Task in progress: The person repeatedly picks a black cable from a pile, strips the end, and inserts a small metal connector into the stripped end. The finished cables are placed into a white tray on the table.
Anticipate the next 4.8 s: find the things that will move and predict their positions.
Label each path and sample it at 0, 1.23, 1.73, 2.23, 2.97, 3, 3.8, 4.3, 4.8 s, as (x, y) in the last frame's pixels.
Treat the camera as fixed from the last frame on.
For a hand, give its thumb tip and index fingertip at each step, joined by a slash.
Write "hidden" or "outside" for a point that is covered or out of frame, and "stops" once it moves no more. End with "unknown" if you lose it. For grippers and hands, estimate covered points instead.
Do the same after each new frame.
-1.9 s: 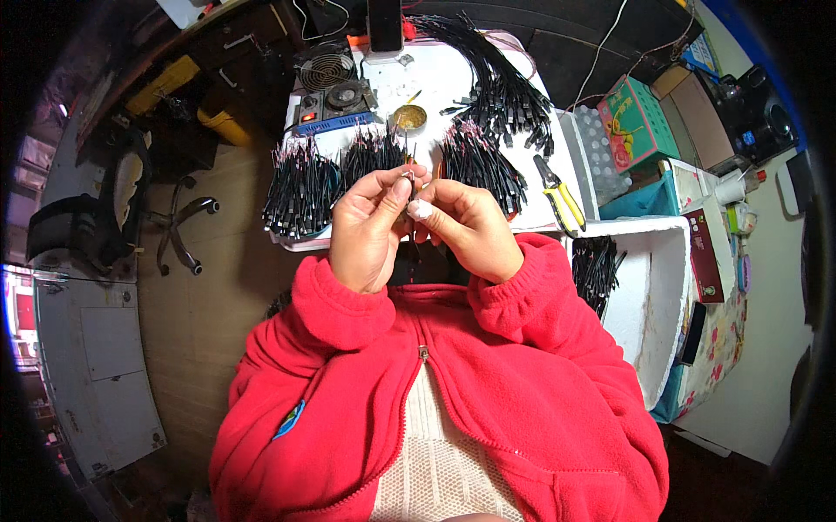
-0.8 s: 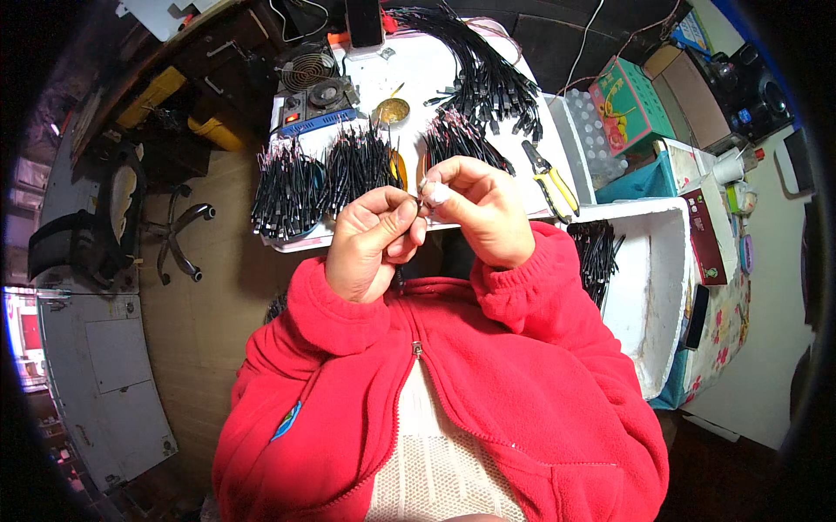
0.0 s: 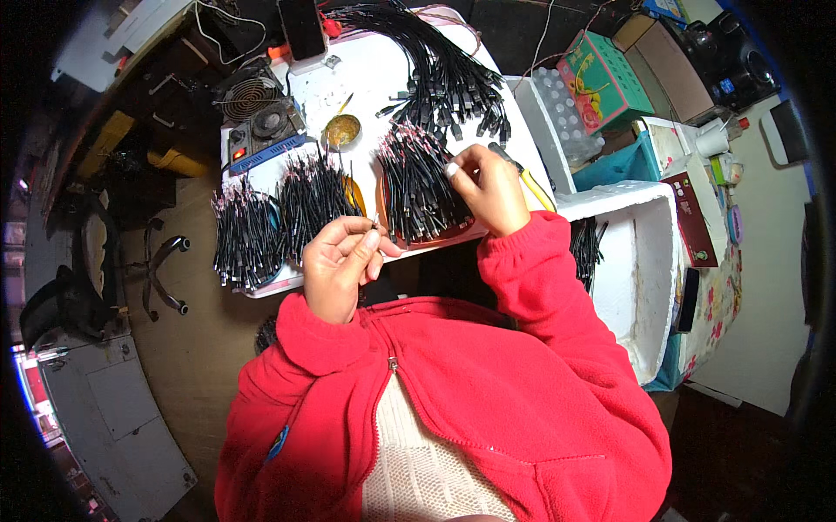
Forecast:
bunch of short black cables with stripped ends: (371, 238) (395, 246) (405, 262) (397, 244) (340, 220) (339, 217) (322, 270) (364, 244) (378, 260)
left hand: (373, 234)/(379, 229) (399, 238)/(403, 227) (396, 253)/(410, 245) (392, 248)/(402, 246) (340, 206)/(354, 209) (335, 201)/(349, 202) (312, 246)/(328, 245) (362, 239)/(357, 225) (378, 257)/(390, 243)
right hand: (449, 168)/(459, 165) (420, 232)/(420, 219) (425, 240)/(420, 232) (424, 169)/(422, 173) (434, 41)/(451, 40) (437, 36)/(453, 35) (391, 211)/(381, 202) (380, 243)/(387, 232) (403, 250)/(410, 243)

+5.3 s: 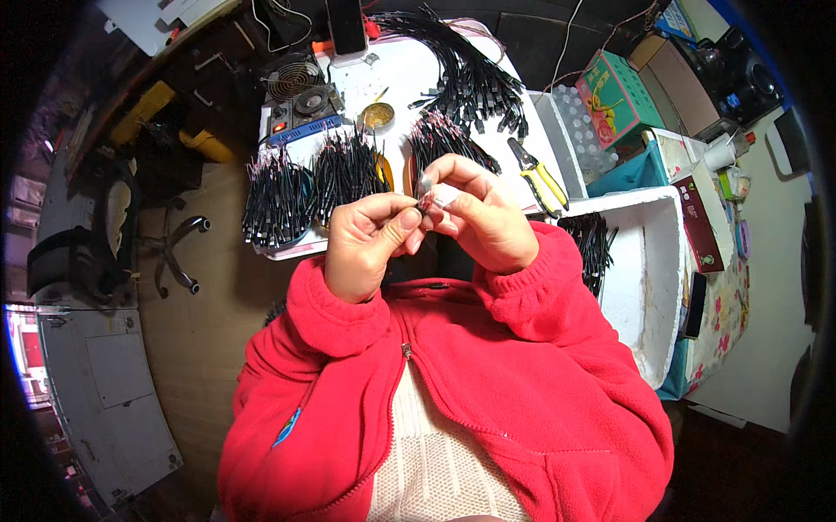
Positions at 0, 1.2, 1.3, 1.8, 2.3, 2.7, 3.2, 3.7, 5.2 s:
bunch of short black cables with stripped ends: (418, 213) (407, 209) (407, 214) (393, 234) (410, 241) (414, 230) (419, 240) (424, 249) (395, 285)
left hand: (413, 212)/(427, 212) (405, 213)/(415, 210) (409, 216)/(419, 215) (393, 236)/(401, 244) (409, 244)/(414, 255) (405, 241)/(409, 232) (416, 250)/(416, 241) (421, 257)/(425, 259) (380, 261)/(397, 256)
right hand: (440, 191)/(431, 180) (418, 192)/(424, 203) (415, 206)/(429, 205) (464, 204)/(463, 217) (435, 241)/(433, 228) (436, 232)/(429, 234) (436, 236)/(432, 245) (438, 252)/(443, 234) (460, 249)/(464, 227)

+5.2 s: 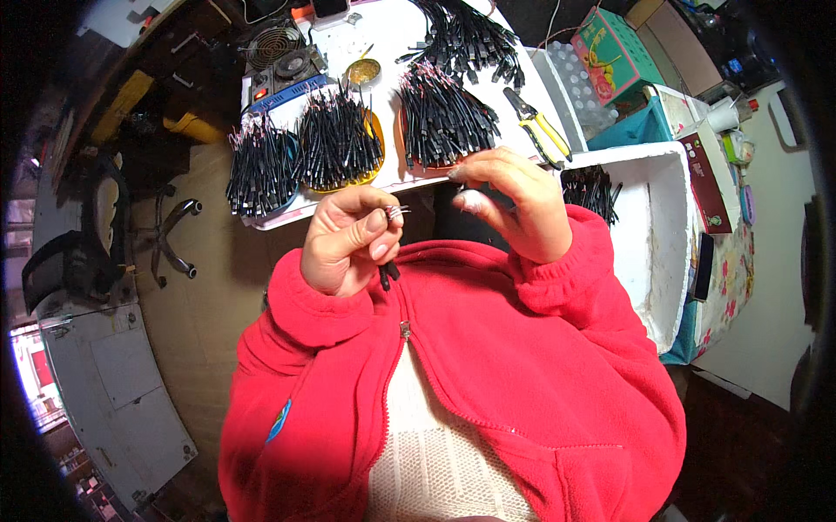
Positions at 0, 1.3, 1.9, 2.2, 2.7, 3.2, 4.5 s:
bunch of short black cables with stripped ends: (388, 241) (412, 214) (421, 234) (417, 222) (360, 80) (355, 81) hidden
left hand: (370, 216)/(389, 209) (405, 213)/(416, 203) (415, 236)/(428, 224) (408, 225)/(421, 214) (361, 87)/(362, 81) (362, 76)/(359, 73) (282, 76)/(280, 72)
right hand: (459, 199)/(462, 174) (444, 210)/(435, 211) (440, 222)/(437, 211) (434, 220)/(433, 204) (452, 153)/(441, 153) (456, 159)/(451, 157) (448, 167)/(443, 168)

